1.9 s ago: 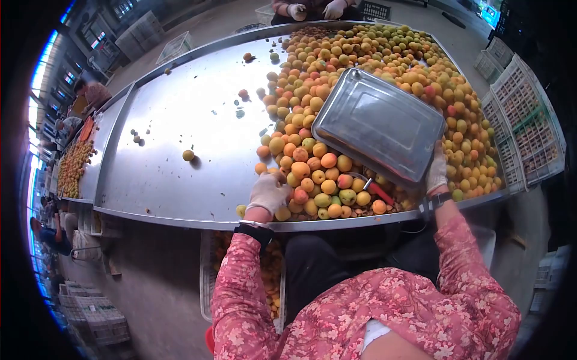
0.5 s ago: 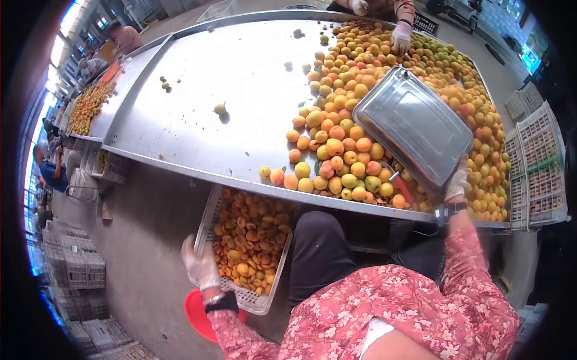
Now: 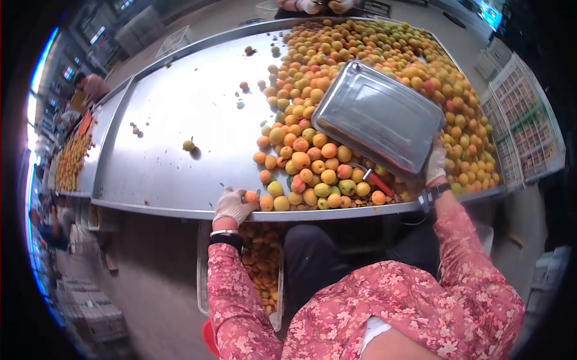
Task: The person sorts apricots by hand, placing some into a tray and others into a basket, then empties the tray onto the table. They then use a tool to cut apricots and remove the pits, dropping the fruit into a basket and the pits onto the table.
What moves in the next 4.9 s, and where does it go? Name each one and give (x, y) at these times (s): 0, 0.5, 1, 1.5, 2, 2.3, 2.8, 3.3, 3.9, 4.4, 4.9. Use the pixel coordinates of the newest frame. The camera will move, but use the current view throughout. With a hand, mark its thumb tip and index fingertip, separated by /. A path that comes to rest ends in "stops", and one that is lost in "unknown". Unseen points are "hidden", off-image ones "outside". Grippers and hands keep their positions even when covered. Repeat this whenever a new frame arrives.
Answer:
rectangular metal tray: (379, 119) (380, 116) (363, 93) (189, 133) (189, 104) (171, 166) (205, 154) (212, 154) (215, 163) stops
red-handled curved pitting knife: (374, 179) (374, 179) (374, 179) (374, 179) (374, 179) (374, 179) (374, 179) (374, 179) (370, 177) (366, 174) (399, 190)
red-blushed apricot: (252, 197) (291, 185) (302, 202) stops
left hand: (255, 206)/(247, 195) (298, 197)/(285, 181) (258, 202)/(247, 197) (254, 197)/(246, 200) (250, 195)/(244, 195) (250, 196)/(246, 200) (252, 195)/(247, 199) (251, 197)/(244, 195) (252, 198)/(242, 192) (259, 199)/(246, 189) (313, 183)/(309, 172)
right hand: (438, 133)/(423, 131) (440, 130)/(421, 128) (442, 92)/(420, 86) (214, 96)/(214, 102) (188, 96)/(192, 90) (196, 183)/(193, 175) (241, 166)/(240, 164) (249, 169)/(245, 168) (330, 149)/(329, 143) (377, 190)/(379, 188) (398, 201)/(398, 198)

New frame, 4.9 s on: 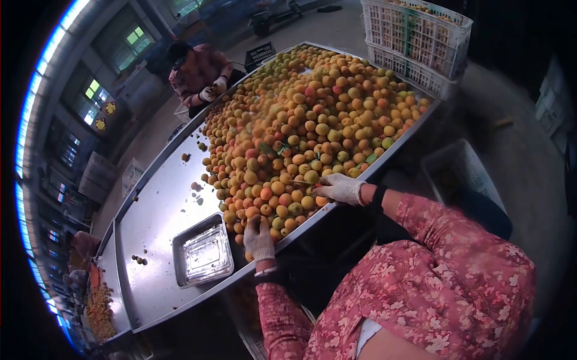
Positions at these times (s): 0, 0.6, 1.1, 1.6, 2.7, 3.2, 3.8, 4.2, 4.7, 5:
red-handled curved pitting knife: (316, 184) (326, 168) (305, 175) (298, 178) (296, 195) (292, 186) (297, 199) hidden hidden hidden
small red-orange apricot: hidden (266, 194) (289, 196) (298, 198) (296, 201) (292, 199) (288, 202) (288, 192) (285, 188) (291, 188)
left hand: (262, 222)/(257, 216) (269, 191)/(262, 188) (270, 184)/(280, 175) (285, 191)/(280, 181) (277, 194)/(283, 190) (268, 192)/(281, 186) (264, 194)/(279, 188) (278, 190)/(279, 185) (269, 188)/(272, 182) (276, 188)/(281, 182)
right hand: (316, 193)/(321, 191) (325, 173)/(329, 177) (305, 179)/(306, 178) (293, 181)/(294, 183) (290, 201)/(296, 195) (288, 189)/(293, 199) (298, 210)/(302, 202) (295, 206)/(295, 198) (291, 199)/(293, 193) (295, 200)/(295, 193)

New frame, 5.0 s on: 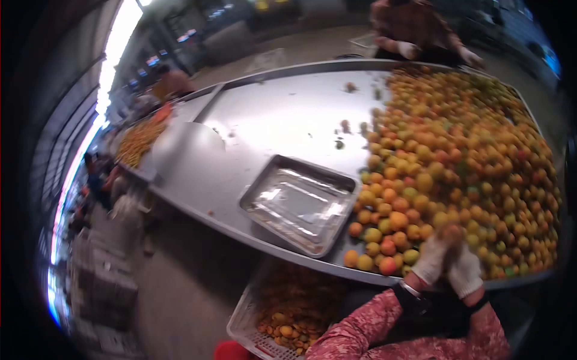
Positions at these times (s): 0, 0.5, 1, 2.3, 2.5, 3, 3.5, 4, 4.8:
red-handled curved pitting knife: hidden (454, 250) (464, 248) (419, 187) (361, 178) (374, 196) (383, 210) (465, 193) (473, 210)
small red-orange apricot: (451, 235) (431, 238) (442, 242) (404, 213) (306, 184) stops
large orange apricot: (398, 220) (398, 220) (398, 220) (398, 220) (398, 220) (398, 220) (424, 220) (449, 218) (437, 231)
left hand: (453, 231)/(454, 223) (442, 223)/(455, 223) (462, 245)/(463, 225) (441, 243)/(442, 229) (443, 246)/(446, 233) (472, 272)/(468, 268) (463, 290)/(470, 274) (440, 226)/(443, 221) (432, 223)/(442, 212)
right hand: (447, 253)/(452, 246) (450, 260)/(459, 253) (464, 258)/(471, 242) (408, 210)/(409, 193) (361, 199)/(359, 186) (419, 227)/(421, 214) (395, 224)/(399, 211) (459, 211)/(457, 204) (476, 220)/(468, 226)

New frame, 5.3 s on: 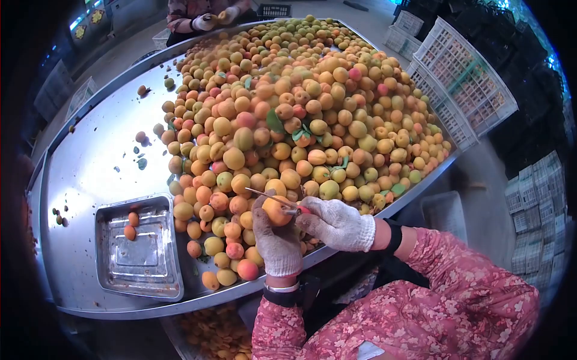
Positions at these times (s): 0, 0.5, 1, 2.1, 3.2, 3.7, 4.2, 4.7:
red-handled curved pitting knife: (290, 207) (293, 210) (296, 204) (295, 226) (295, 221) (295, 219) (296, 218) hidden
left hand: (256, 210)/(268, 193) (259, 214)/(271, 195) (269, 215)/(277, 200) (250, 219)/(269, 198) (248, 211)/(279, 193) (244, 209)/(275, 190) (246, 209)/(282, 192) (269, 202)/(272, 185)
right hand: (299, 223)/(299, 217) (299, 225)/(303, 221) (300, 215)/(301, 236) (297, 245)/(294, 235) (297, 237)/(304, 221) (296, 233)/(307, 220) (297, 231)/(303, 221) (302, 220)/(293, 200)

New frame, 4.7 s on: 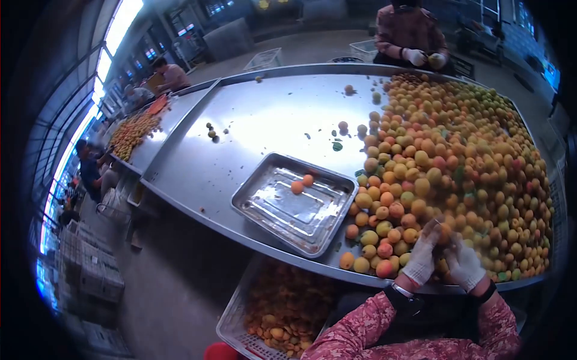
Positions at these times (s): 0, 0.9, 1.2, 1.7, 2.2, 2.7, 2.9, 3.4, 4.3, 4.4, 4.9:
red-handled curved pitting knife: hidden hidden (444, 255) (450, 251) (448, 248) (456, 260) (454, 260) (452, 258) (450, 258) (456, 249) (476, 241)
large orange apricot: (442, 233) (442, 235) (438, 237) (444, 240) (446, 241) (454, 247) (456, 246) (454, 243) (448, 243) (451, 242) (462, 232)
left hand: (437, 228)/(442, 218) (436, 231)/(448, 232) (424, 224)/(448, 230) (435, 227)/(450, 232) (454, 244)/(451, 230) (460, 256)/(463, 235) (460, 257)/(460, 231) (456, 254)/(456, 226) (447, 255)/(452, 230) (447, 258)/(451, 231) (450, 240)/(450, 223)
right hand: (449, 252)/(450, 236) (443, 260)/(450, 253) (438, 261)/(447, 257) (444, 258)/(448, 256) (444, 262)/(446, 254) (452, 269)/(449, 261) (452, 270)/(461, 258) (453, 265)/(463, 236) (448, 263)/(454, 237) (453, 258)/(458, 234) (467, 249)/(467, 247)

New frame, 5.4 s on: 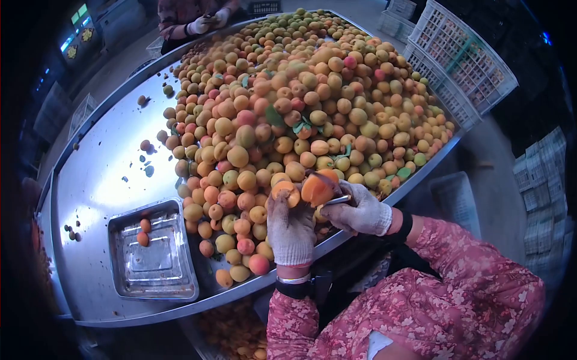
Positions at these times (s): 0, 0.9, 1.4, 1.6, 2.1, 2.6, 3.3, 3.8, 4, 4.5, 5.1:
red-handled curved pitting knife: (336, 195) (344, 137) (330, 137) (326, 153) (347, 127) (356, 128) (349, 149) (330, 132) (357, 122) (349, 156) (358, 148)
large orange apricot: (300, 192) (297, 203) (303, 203) (298, 201) (311, 203) (324, 201) (324, 208) (339, 212) (337, 210) (332, 214) (332, 209)
left hand: (279, 198)/(284, 182) (302, 204)/(287, 184) (309, 199)/(292, 181) (314, 198)/(293, 184) (319, 203)/(298, 184) (331, 206)/(314, 179) (324, 202)/(325, 191) (335, 206)/(329, 193) (332, 204)/(329, 190) stops
right hand: (324, 215)/(313, 197) (317, 156)/(313, 143) (299, 153)/(296, 129) (297, 161)/(297, 139) (328, 126)/(329, 129) (339, 125)/(335, 129) (317, 158)/(320, 135) (312, 143)/(308, 134) (336, 127)/(332, 125) (325, 167)/(326, 146) (335, 152)/(333, 138)

